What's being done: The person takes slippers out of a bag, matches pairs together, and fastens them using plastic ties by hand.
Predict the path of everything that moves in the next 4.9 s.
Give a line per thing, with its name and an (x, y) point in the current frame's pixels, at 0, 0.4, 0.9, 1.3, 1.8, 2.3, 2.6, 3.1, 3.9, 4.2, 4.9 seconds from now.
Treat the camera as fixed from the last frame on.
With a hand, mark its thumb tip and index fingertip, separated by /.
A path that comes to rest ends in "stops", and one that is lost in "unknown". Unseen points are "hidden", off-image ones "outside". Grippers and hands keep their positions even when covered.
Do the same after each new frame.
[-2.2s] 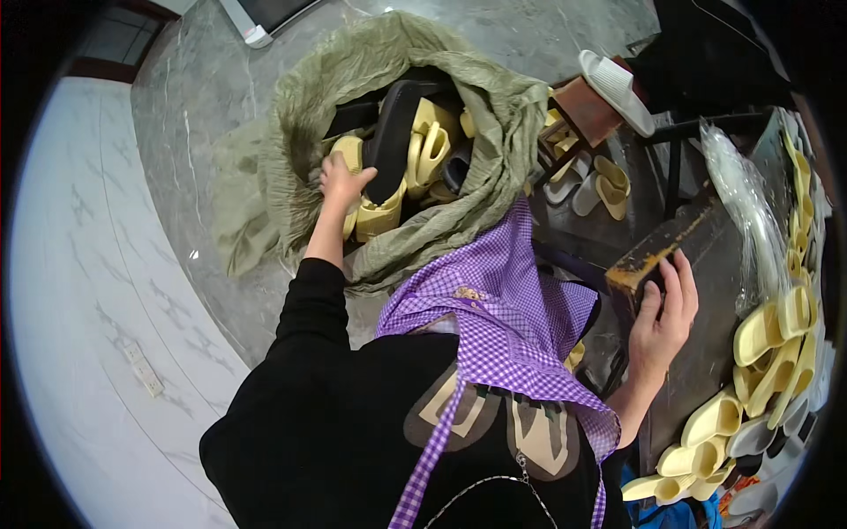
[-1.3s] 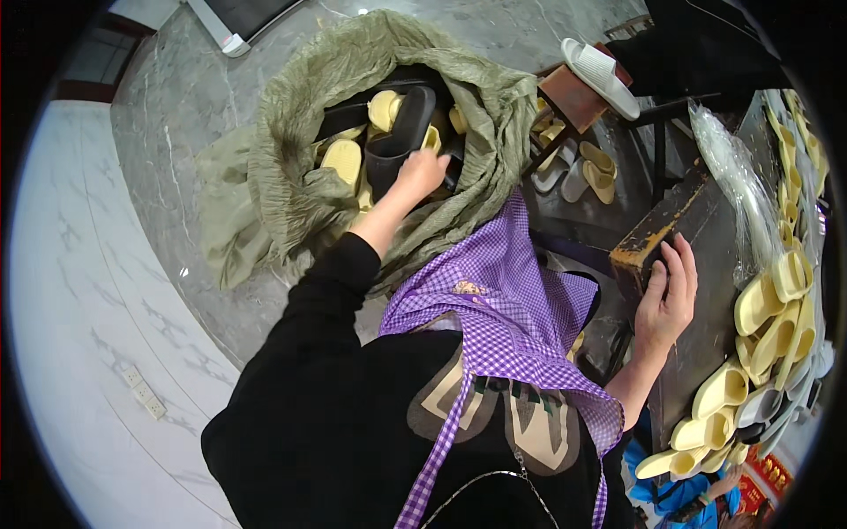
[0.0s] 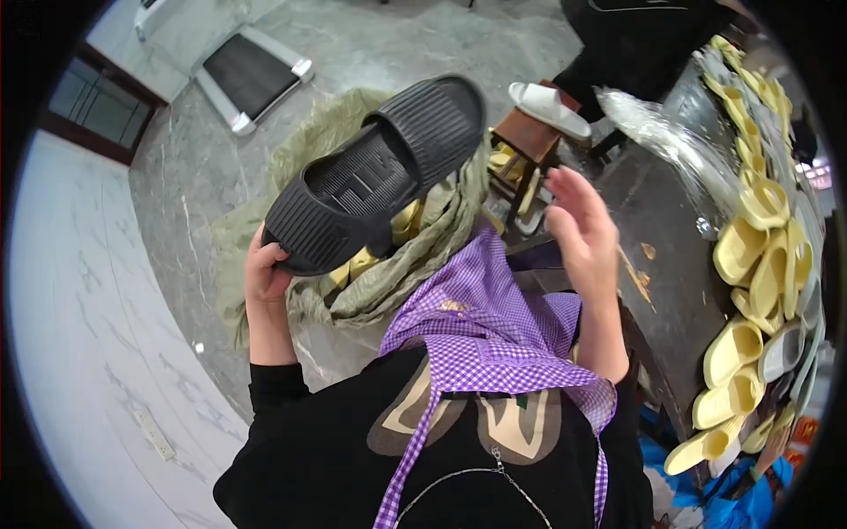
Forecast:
black slide slipper: (341, 201) (524, 183) (613, 205) (624, 230) (606, 240) stops
black slide slipper: (423, 135) (654, 225) (674, 292) (661, 290) stops
bundle of clear plastic ties: (668, 143) (668, 143) (668, 143) (692, 161) (691, 150) (682, 145) (684, 152) (682, 142) (672, 139) (678, 142) (704, 172)
thin clear plastic tie: hidden hidden hidden hidden hidden hidden hidden (724, 179) (782, 183) hidden (702, 285)
left hand: (280, 251)/(288, 211) (444, 157)/(468, 141) (658, 107)/(659, 107) (670, 154)/(670, 123) (637, 212)/(674, 202) (646, 125)/(659, 81) (645, 148)/(658, 108) (656, 145)/(655, 129) (652, 167)/(664, 133) (665, 155)/(677, 126) (688, 286)/(680, 298)
right hand: (560, 207)/(565, 177) (699, 263)/(691, 254) (728, 270)/(720, 266) (730, 247)/(732, 237) (709, 221)/(705, 199) (696, 207)/(691, 190) (708, 198)/(708, 180) (737, 197)/(732, 187) (793, 193)/(791, 183) unknown

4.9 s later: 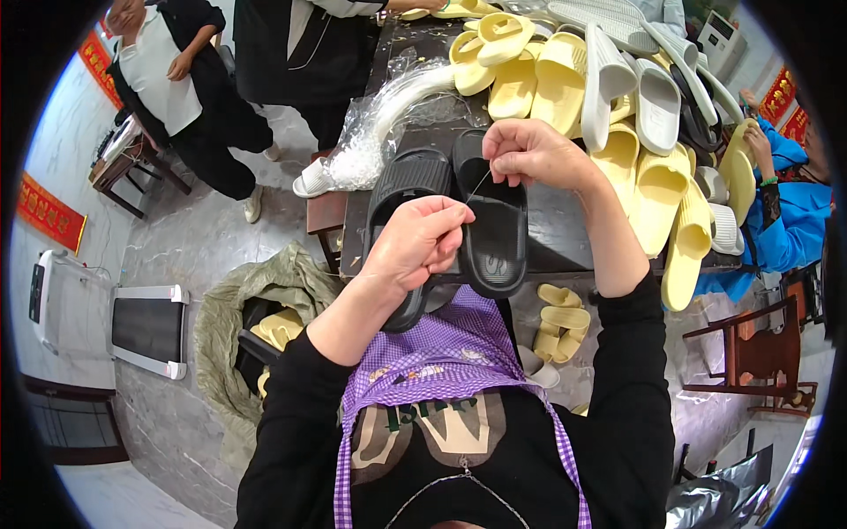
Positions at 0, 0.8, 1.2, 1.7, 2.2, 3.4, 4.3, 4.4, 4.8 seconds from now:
black slide slipper: (408, 192) (408, 192) (408, 192) (408, 192) (408, 192) (399, 216) (404, 183) stops
black slide slipper: (494, 218) (491, 208) (479, 233) (485, 231) (480, 229) (445, 242) stops
thin clear plastic tie: (479, 185) (483, 183) (486, 163) (474, 155) (453, 174) (434, 180) (430, 150) (431, 151) hidden
left hand: (461, 206)/(469, 220) (489, 237)/(491, 240) (488, 186)/(493, 182) (480, 199)/(485, 203) (397, 205)/(420, 203) (419, 185)/(420, 196) (444, 153)/(426, 157) (444, 151)/(426, 156) (464, 137)/(459, 148)
right hand: (496, 164)/(491, 160) (489, 137)/(484, 135) (489, 143)/(488, 149) (478, 133)/(482, 134) (477, 137)/(480, 136) (443, 141)/(443, 140) (442, 145)/(435, 146) (442, 145)/(436, 146) (441, 141)/(445, 148)

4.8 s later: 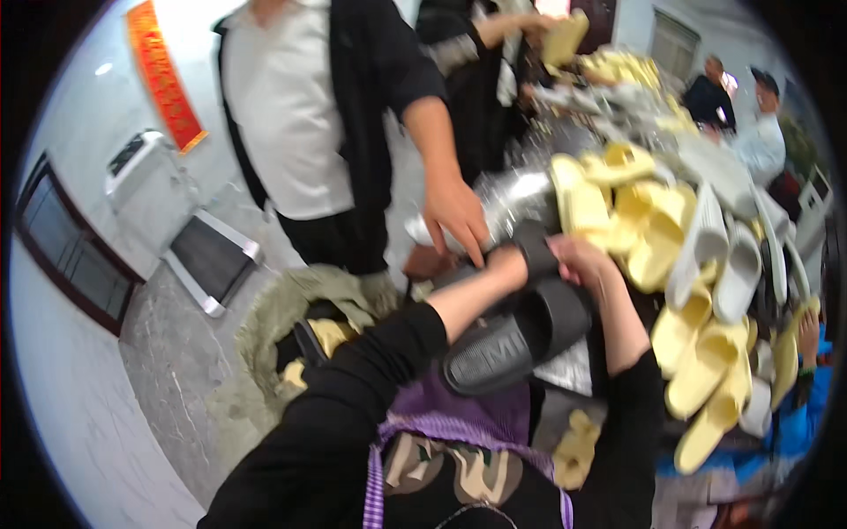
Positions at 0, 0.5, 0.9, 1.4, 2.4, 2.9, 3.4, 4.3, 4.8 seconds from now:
black slide slipper: (510, 271) (502, 259) (509, 274) (517, 292) (517, 292) (517, 292) (518, 272) (500, 306) (500, 306)
thin clear plastic tie: hidden hidden hidden hidden (528, 273) (532, 270) (534, 273) (551, 278) (559, 243)
left hand: (571, 253)/(563, 261) (533, 256)/(528, 253) (519, 266)/(521, 264) (455, 225)/(466, 230) (445, 241)/(459, 242) (489, 254)/(503, 259) (516, 260)/(525, 262) (447, 314)/(447, 299) (559, 249)/(557, 248)
right hand: (552, 249)/(552, 256) (548, 246)/(548, 254) (553, 245)/(550, 252) (560, 237)/(558, 241) (559, 240)/(557, 244) (559, 239)/(557, 244) (558, 239)/(557, 244) (567, 244)/(566, 249) (567, 236)/(562, 240)

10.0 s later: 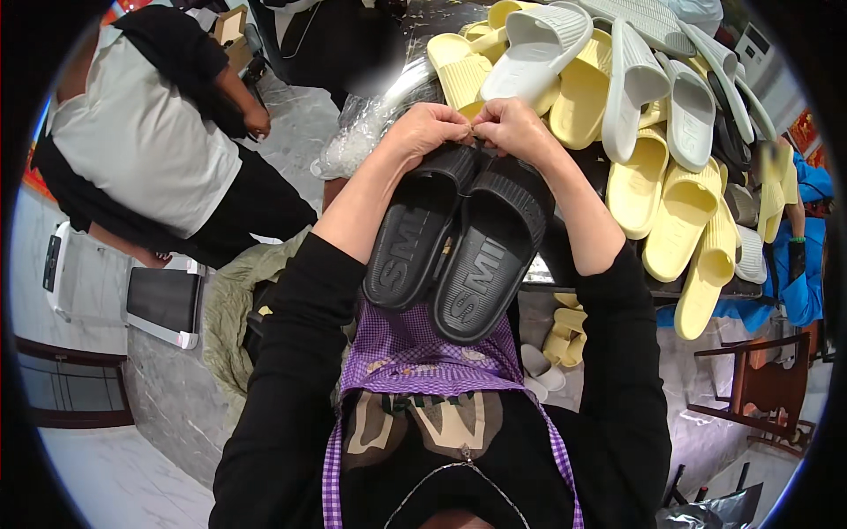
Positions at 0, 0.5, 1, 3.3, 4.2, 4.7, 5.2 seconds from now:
black slide slipper: (416, 231) (416, 231) (416, 231) (413, 215) (423, 219) (405, 217) (405, 217)
left hand: (469, 133)/(471, 130) (470, 128)/(472, 128) (469, 128)/(471, 127) (463, 227)/(437, 178) (462, 229)/(437, 177) (377, 259)/(399, 180) unknown
right hand: (477, 127)/(477, 129) (483, 122)/(482, 121) (483, 123)/(482, 120) (583, 176)/(578, 163) (581, 176)/(575, 163) (610, 165)/(593, 151) (567, 140)/(549, 124)

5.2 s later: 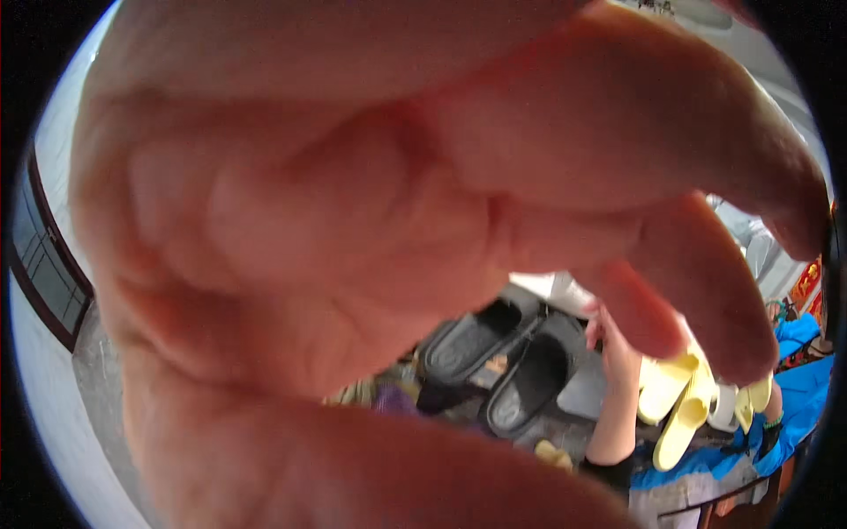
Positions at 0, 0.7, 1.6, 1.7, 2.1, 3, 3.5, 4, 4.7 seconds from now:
left hand: (329, 307)/(433, 74) (386, 326)/(420, 272) (407, 349)/(414, 326) (405, 349)/(412, 328) (416, 342)/(423, 325) (415, 349)/(423, 331) unknown
right hand: (605, 308)/(596, 296) (590, 272)/(585, 251) (599, 245)/(600, 225) (618, 262)/(619, 249) (598, 303)/(594, 303) stops

